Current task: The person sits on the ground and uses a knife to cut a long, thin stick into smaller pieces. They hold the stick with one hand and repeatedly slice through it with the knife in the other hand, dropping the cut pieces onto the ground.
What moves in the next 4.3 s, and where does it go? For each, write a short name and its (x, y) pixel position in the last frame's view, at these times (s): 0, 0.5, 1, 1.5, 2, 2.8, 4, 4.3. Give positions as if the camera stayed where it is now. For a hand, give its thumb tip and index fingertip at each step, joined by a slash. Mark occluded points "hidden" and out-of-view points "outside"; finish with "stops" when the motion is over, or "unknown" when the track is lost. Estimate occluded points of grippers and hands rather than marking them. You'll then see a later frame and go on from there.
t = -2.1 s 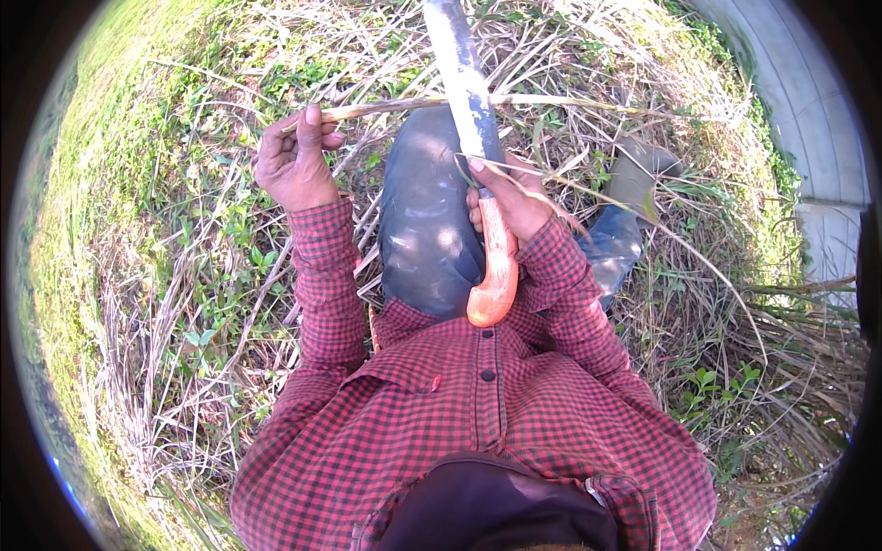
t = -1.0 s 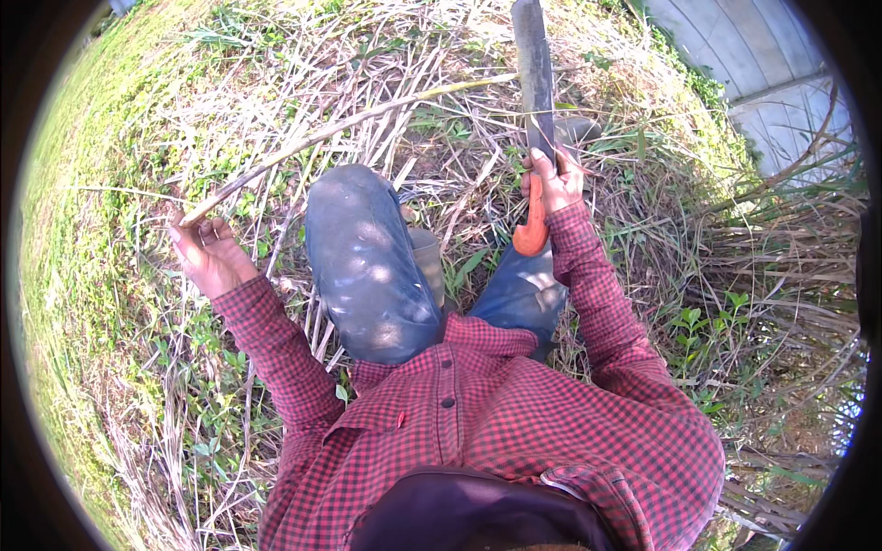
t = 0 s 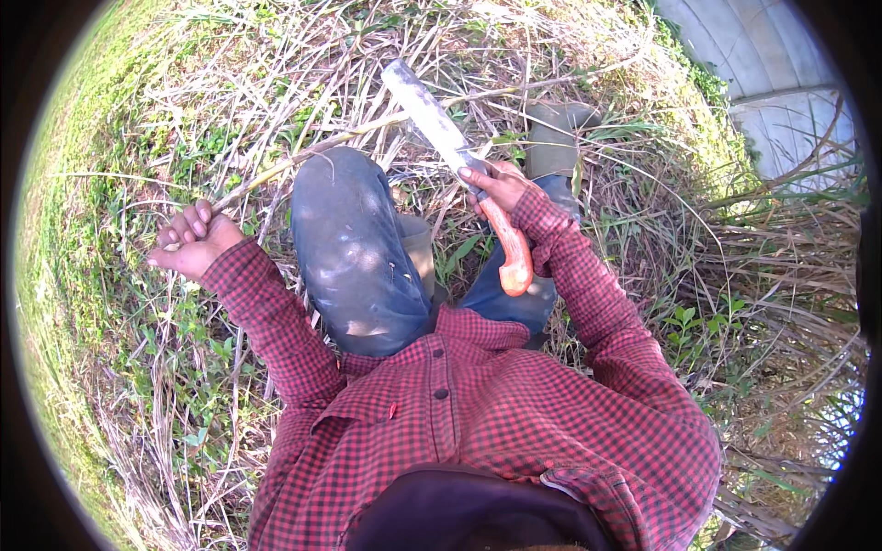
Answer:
machete with orange handle: (462, 163) (459, 161) (435, 138) (491, 108) (478, 99) (462, 119) (516, 105) (496, 109)
long thin cane stalk: (372, 127) (370, 129) (384, 118) (371, 116) (358, 128) (356, 138) (348, 161) (334, 160)
left hand: (144, 267)/(174, 240) (143, 268)/(168, 245) (144, 262)/(171, 231) (109, 292)/(125, 278) (151, 251)/(170, 239) (115, 294)/(155, 299) (122, 308)/(128, 298) (137, 301)/(136, 273)
right hand: (467, 168)/(464, 169) (466, 164)/(463, 164) (459, 180)/(461, 145) (506, 148)/(504, 120) (497, 125)/(498, 114) (500, 145)/(488, 121) (533, 133)/(537, 129) (482, 108)/(478, 118)

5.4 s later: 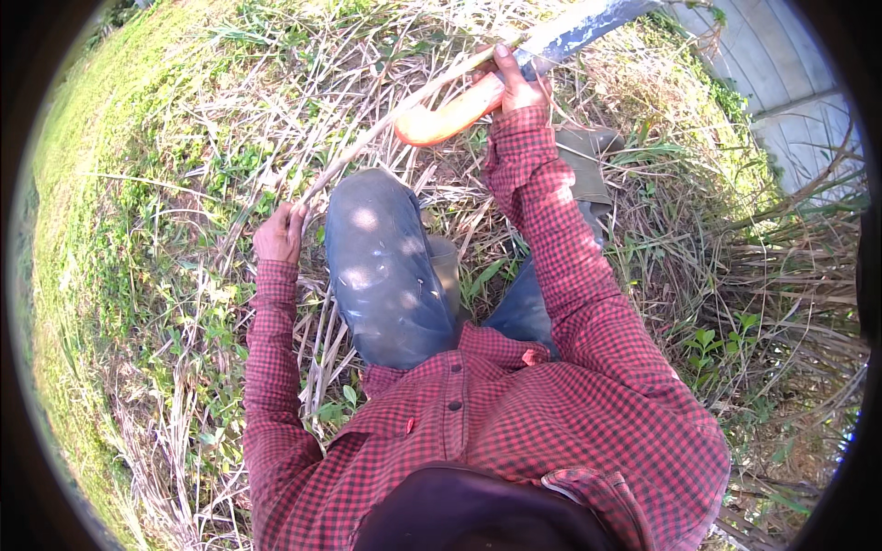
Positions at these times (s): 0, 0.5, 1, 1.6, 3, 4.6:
machete with orange handle: (531, 58) outside (383, 62) (319, 101) (503, 98) (441, 139)
long thin cane stalk: (462, 69) (441, 12) outside hidden (207, 0) (259, 33)
left hand: (303, 207)/(294, 214) (378, 153)/(376, 160) unknown
right hand: (498, 48)/(496, 45) outside (385, 96)/(389, 78) (371, 120)/(360, 105) (504, 121)/(500, 99) (453, 166)/(462, 155)

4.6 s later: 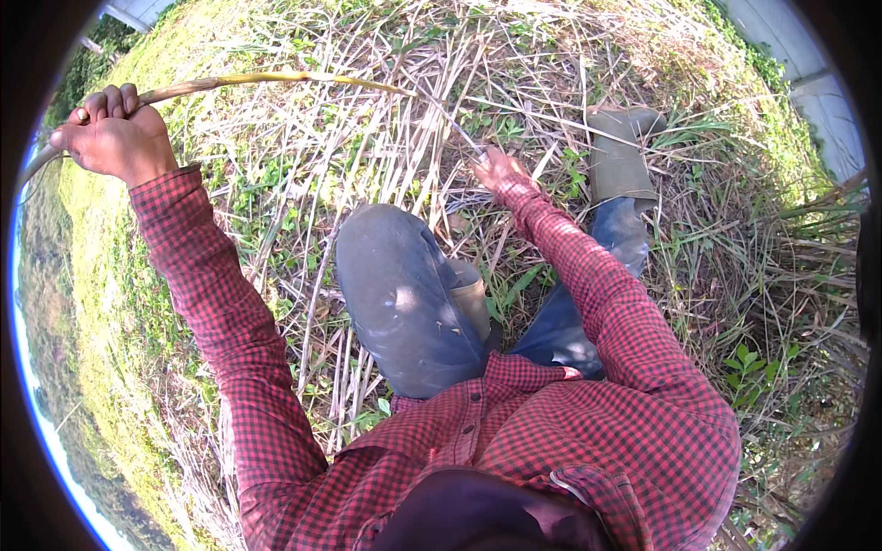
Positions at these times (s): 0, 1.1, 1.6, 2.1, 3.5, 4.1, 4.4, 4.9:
machete with orange handle: (466, 138) (410, 151) (468, 162) (432, 145) (371, 103) (550, 153) (512, 136) (509, 84)
long thin cane stalk: (220, 81) hidden hidden (278, 39) hidden hidden (317, 23) (284, 156)
right hand: (480, 167)/(490, 152) (428, 186)/(437, 163) (486, 210)/(501, 192) (447, 191)/(457, 168) (401, 165)/(423, 138) (535, 189)/(539, 182) (512, 173)/(522, 160) (504, 122)/(514, 90)

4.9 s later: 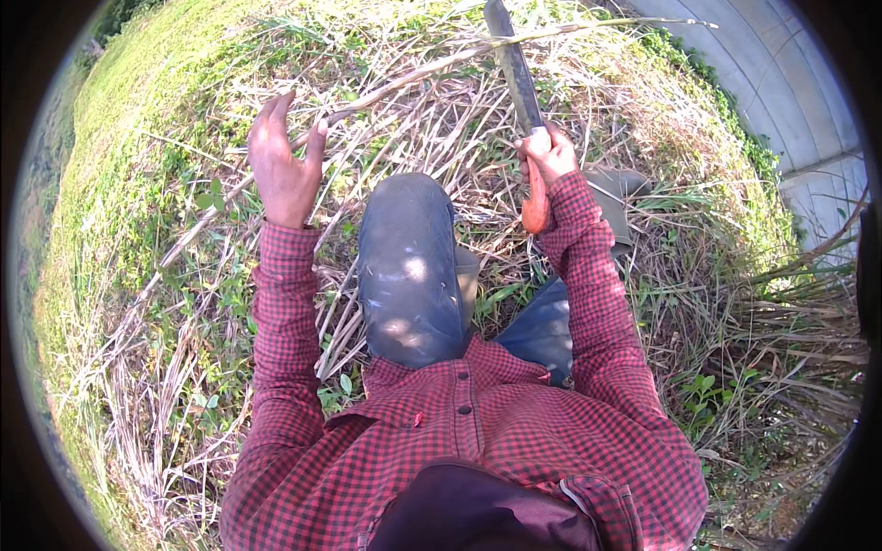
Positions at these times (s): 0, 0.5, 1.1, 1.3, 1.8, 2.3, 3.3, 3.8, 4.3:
machete with orange handle: (528, 116) (538, 128) (470, 139) (549, 108) (607, 112) (530, 136) (530, 138) (443, 188) (451, 184)
long thin cane stalk: (351, 110) (314, 151) (406, 121) (382, 123) (342, 170) (340, 153) (326, 202) (348, 189) (345, 185)
left hand: (322, 124)/(294, 98) (253, 199)/(244, 192) (390, 133)/(371, 152) (360, 150)/(345, 175) (278, 225)/(275, 233) (299, 182)/(299, 171) (291, 238)/(289, 224) (334, 211)/(326, 197) (314, 211)/(308, 201)
right hand: (518, 143)/(529, 123) (540, 134)/(529, 147) (503, 182)/(525, 170) (547, 159)/(565, 152) (601, 144)/(616, 144) (538, 170)/(554, 161) (536, 168)/(547, 167) (471, 209)/(483, 199) (486, 202)/(497, 187)

